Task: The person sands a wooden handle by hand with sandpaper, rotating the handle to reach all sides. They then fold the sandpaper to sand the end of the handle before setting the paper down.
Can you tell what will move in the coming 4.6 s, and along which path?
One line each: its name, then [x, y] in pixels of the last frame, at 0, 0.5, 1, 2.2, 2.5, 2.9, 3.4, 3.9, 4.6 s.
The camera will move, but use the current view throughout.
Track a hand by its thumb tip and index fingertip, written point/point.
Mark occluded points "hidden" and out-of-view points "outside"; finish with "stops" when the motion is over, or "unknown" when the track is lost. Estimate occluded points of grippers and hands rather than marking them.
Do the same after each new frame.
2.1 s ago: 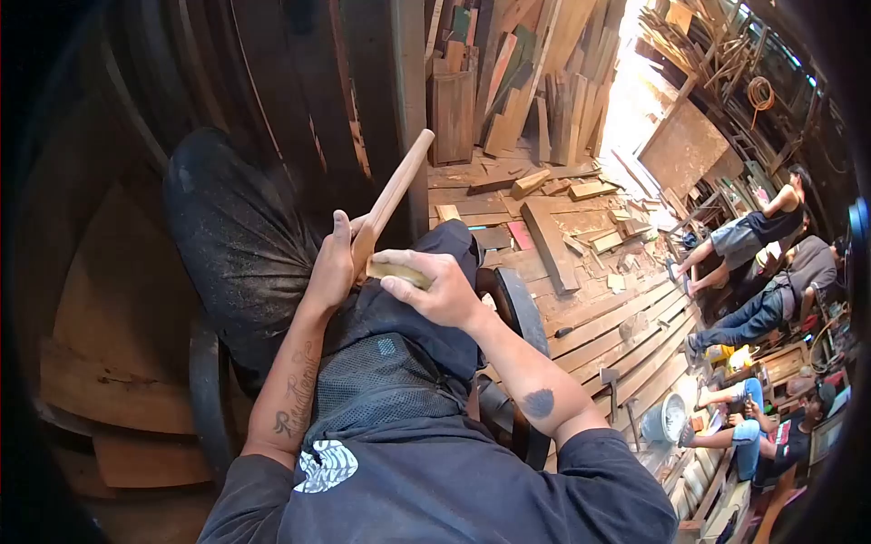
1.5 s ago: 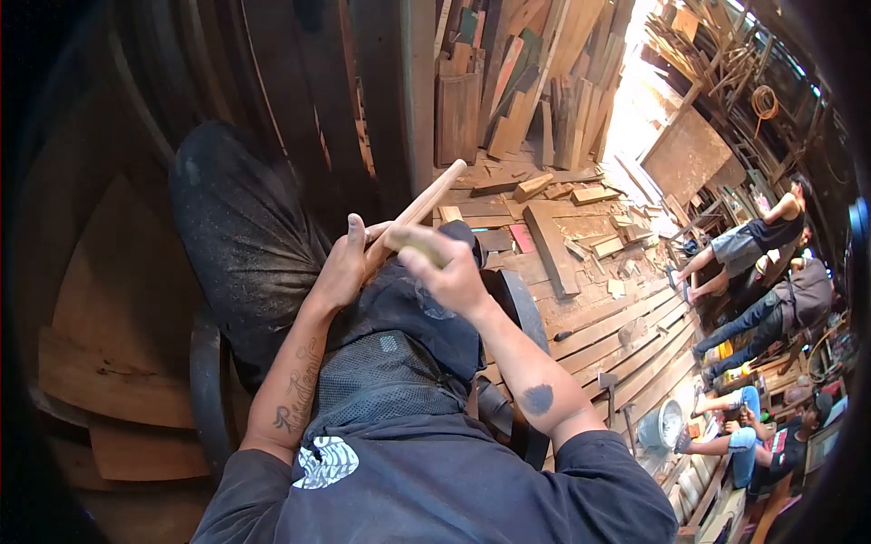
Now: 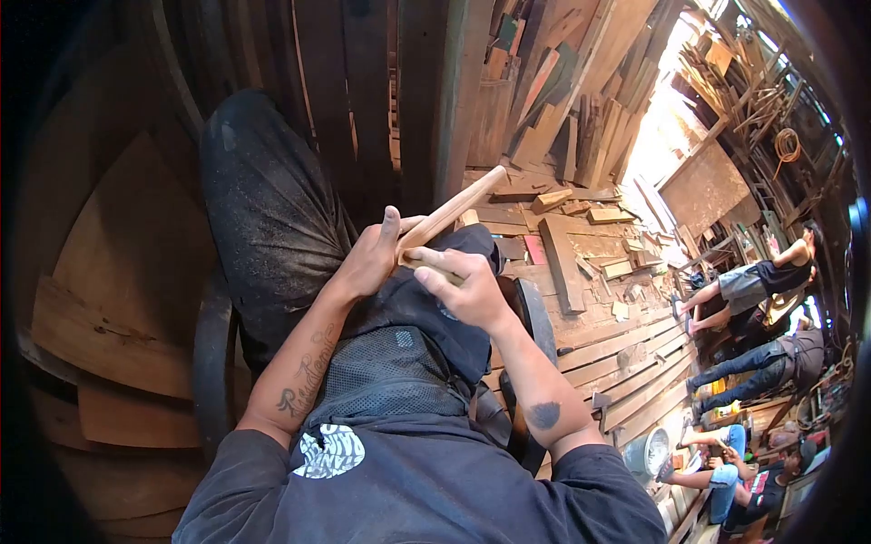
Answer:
folded olive sandpaper: [430, 267] [424, 261] [458, 223] [410, 256] [451, 219] [450, 214] [456, 215] [472, 217] [448, 238]
left hand: [393, 202]/[428, 217] [389, 199]/[428, 213] [395, 200]/[427, 218] [390, 202]/[418, 215] [393, 201]/[421, 213] [391, 200]/[423, 210] [401, 204]/[429, 215] [416, 215]/[429, 217] [411, 215]/[434, 217]
right hand: [420, 274]/[414, 255] [423, 261]/[419, 246] [459, 225]/[453, 215] [415, 264]/[406, 252] [455, 224]/[444, 215] [453, 221]/[446, 213] [459, 221]/[462, 208] [471, 217]/[463, 224] [433, 236]/[435, 256]

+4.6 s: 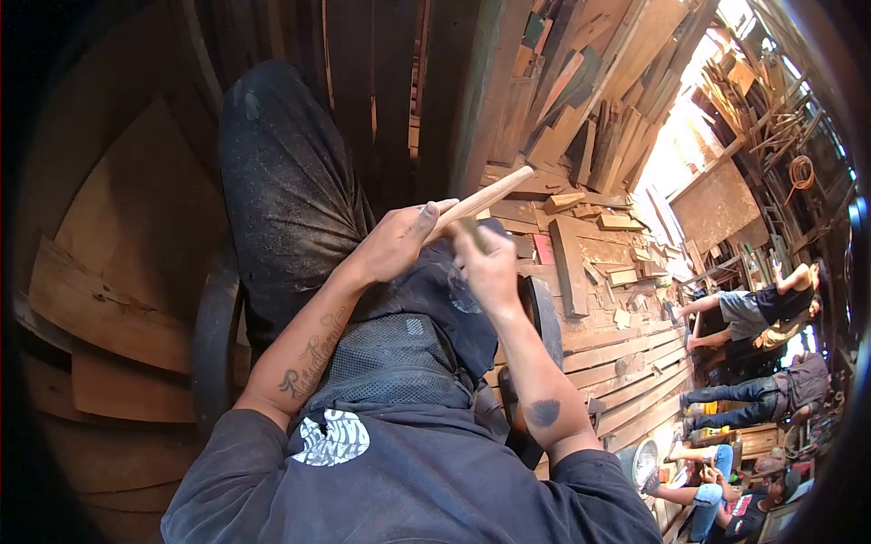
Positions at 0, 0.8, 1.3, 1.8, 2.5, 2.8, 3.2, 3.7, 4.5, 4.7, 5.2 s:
pale wooden handle: [468, 207] [464, 211] [463, 215] [468, 218] [476, 210] [474, 208] [470, 196] [486, 207] [472, 212] [483, 205] [475, 200]
folded olive sandpaper: [468, 230] [483, 228] [498, 217] [510, 212] [459, 242] [522, 210] [432, 238] [447, 237] [502, 219] [478, 223] [515, 213]
left hand: [436, 202]/[455, 207] [439, 200]/[452, 214] [435, 201]/[457, 207] [435, 202]/[457, 209] [437, 201]/[455, 208] [446, 229]/[455, 208] [424, 191]/[451, 199] [430, 205]/[458, 208] [447, 217]/[457, 220] [460, 231]/[459, 213] [438, 239]/[438, 223]
right hand: [454, 226]/[452, 247] [465, 223]/[465, 239] [477, 208]/[476, 229] [489, 203]/[484, 222] [467, 215]/[463, 234] [533, 205]/[518, 218] [434, 239]/[437, 237] [438, 227]/[430, 243] [483, 207]/[476, 224] [466, 207]/[459, 220] [507, 202]/[499, 234]

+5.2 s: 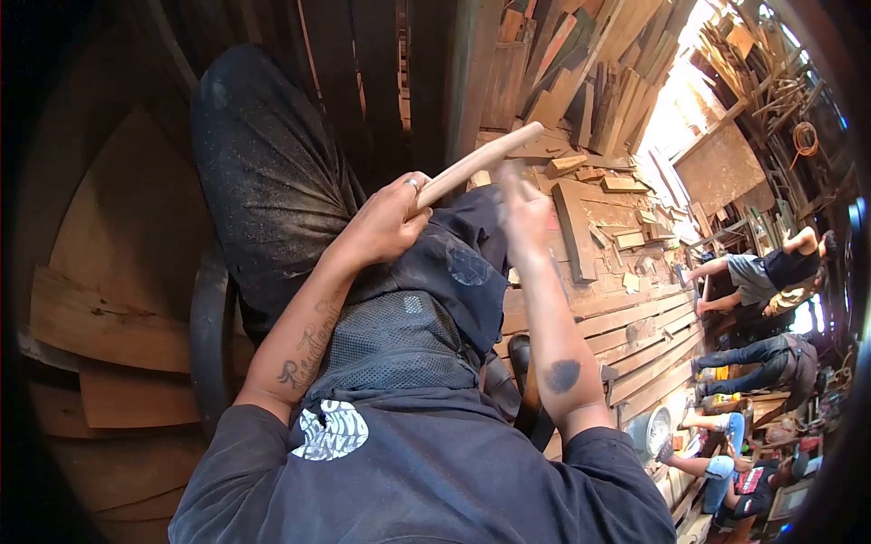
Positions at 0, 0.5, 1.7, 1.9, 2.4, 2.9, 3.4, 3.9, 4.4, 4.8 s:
folded olive sandpaper: [512, 177] [501, 171] [440, 204] [499, 172] [454, 192] [414, 215] [413, 208] [448, 187] [489, 167] [462, 180]
left hand: [430, 210]/[429, 194] [439, 216]/[443, 186] [402, 161]/[439, 178] [407, 162]/[440, 178] [403, 160]/[440, 191] [397, 158]/[442, 188] [392, 155]/[442, 185] [385, 151]/[435, 182] [387, 153]/[435, 182] [397, 154]/[435, 175]
right hand: [502, 166]/[496, 200] [488, 176]/[502, 156] [430, 214]/[436, 173] [482, 174]/[493, 143] [443, 203]/[449, 163] [423, 224]/[420, 185] [423, 226]/[420, 187] [443, 205]/[450, 161] [471, 183]/[473, 149] [458, 191]/[456, 160]

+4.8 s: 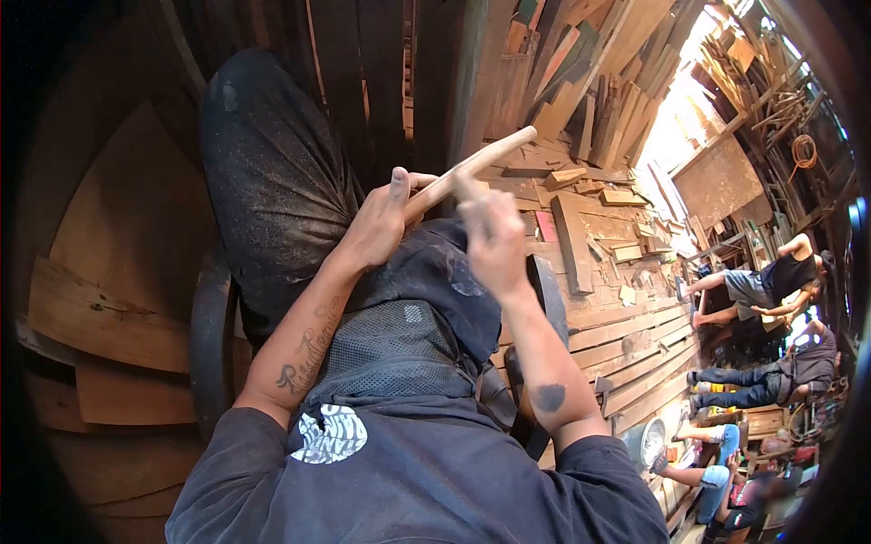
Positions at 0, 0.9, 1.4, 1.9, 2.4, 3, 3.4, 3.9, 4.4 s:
pale wooden handle: [459, 173] [460, 169] [470, 180] [469, 180] [467, 182] [486, 182] [470, 178] [474, 177] [475, 171]
folded olive sandpaper: [465, 192] [494, 177] [531, 166] [521, 169] [498, 179] [430, 210] [439, 200] [440, 204] [428, 214]
left hand: [404, 164]/[438, 186] [405, 164]/[437, 178] [422, 175]/[446, 179] [414, 171]/[436, 188] [405, 167]/[438, 197] [408, 167]/[443, 199] [409, 166]/[439, 197] [417, 175]/[442, 178] [418, 177]/[439, 184]
right hand: [462, 203]/[460, 172] [489, 189]/[489, 159] [534, 174]/[530, 151] [517, 179]/[514, 151] [491, 190]/[490, 157] [449, 224]/[442, 186] [443, 216]/[441, 180] [447, 223]/[444, 187] [433, 229]/[425, 195]

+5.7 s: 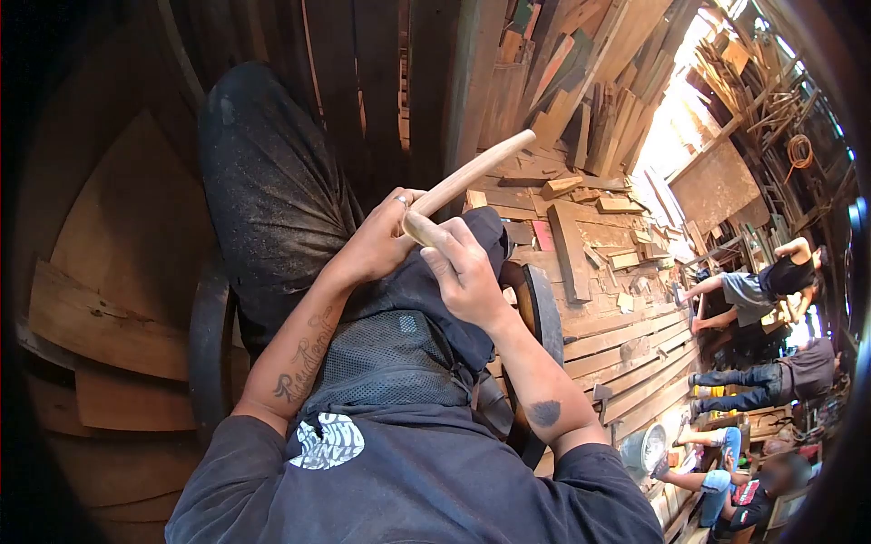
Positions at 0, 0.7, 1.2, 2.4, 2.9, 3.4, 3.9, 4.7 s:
pale wooden handle: [460, 180] [462, 190] [466, 188] [473, 192] [469, 193] [474, 193] [470, 196] [474, 186]
folded olive sandpaper: [416, 233] [469, 199] [502, 180] [504, 201] [513, 199] [506, 198] [510, 199] [473, 214]
right hand: [424, 251]/[414, 216] [468, 216]/[467, 177] [497, 194]/[495, 164] [486, 204]/[500, 170] [494, 203]/[511, 169] [489, 197]/[501, 165] [489, 200]/[506, 167] [453, 221]/[467, 183]

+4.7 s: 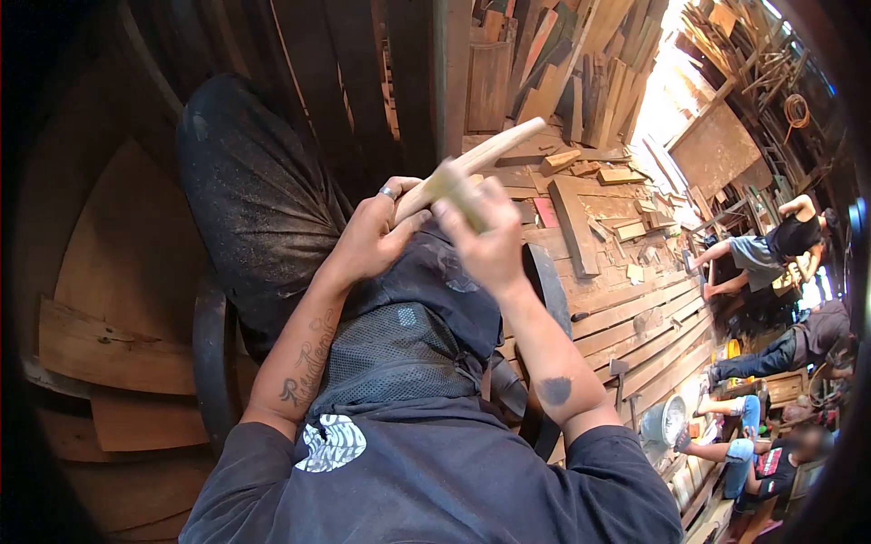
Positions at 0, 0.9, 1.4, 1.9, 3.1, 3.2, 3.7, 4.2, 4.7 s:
pale wooden handle: [459, 169] [478, 176] [468, 189] [470, 162] [450, 163] [463, 162] [465, 174] [442, 150] [447, 158]
folded olive sandpaper: [460, 197] [428, 206] [481, 179] [495, 183] [493, 165] [470, 194] [455, 192] [473, 186] [472, 193]
left hand: [426, 216]/[426, 187] [426, 229]/[438, 188] [430, 230]/[441, 185] [433, 213]/[434, 177] [425, 214]/[421, 193] [432, 216]/[428, 196] [441, 227]/[440, 205] [420, 197]/[425, 194] [418, 197]/[426, 195]
right hand: [440, 207]/[450, 167] [437, 208]/[429, 213] [493, 172]/[486, 189] [521, 168]/[510, 193] [496, 176]/[498, 208] [482, 187]/[488, 209] [466, 198]/[463, 205] [479, 197]/[475, 190] [456, 209]/[469, 171]

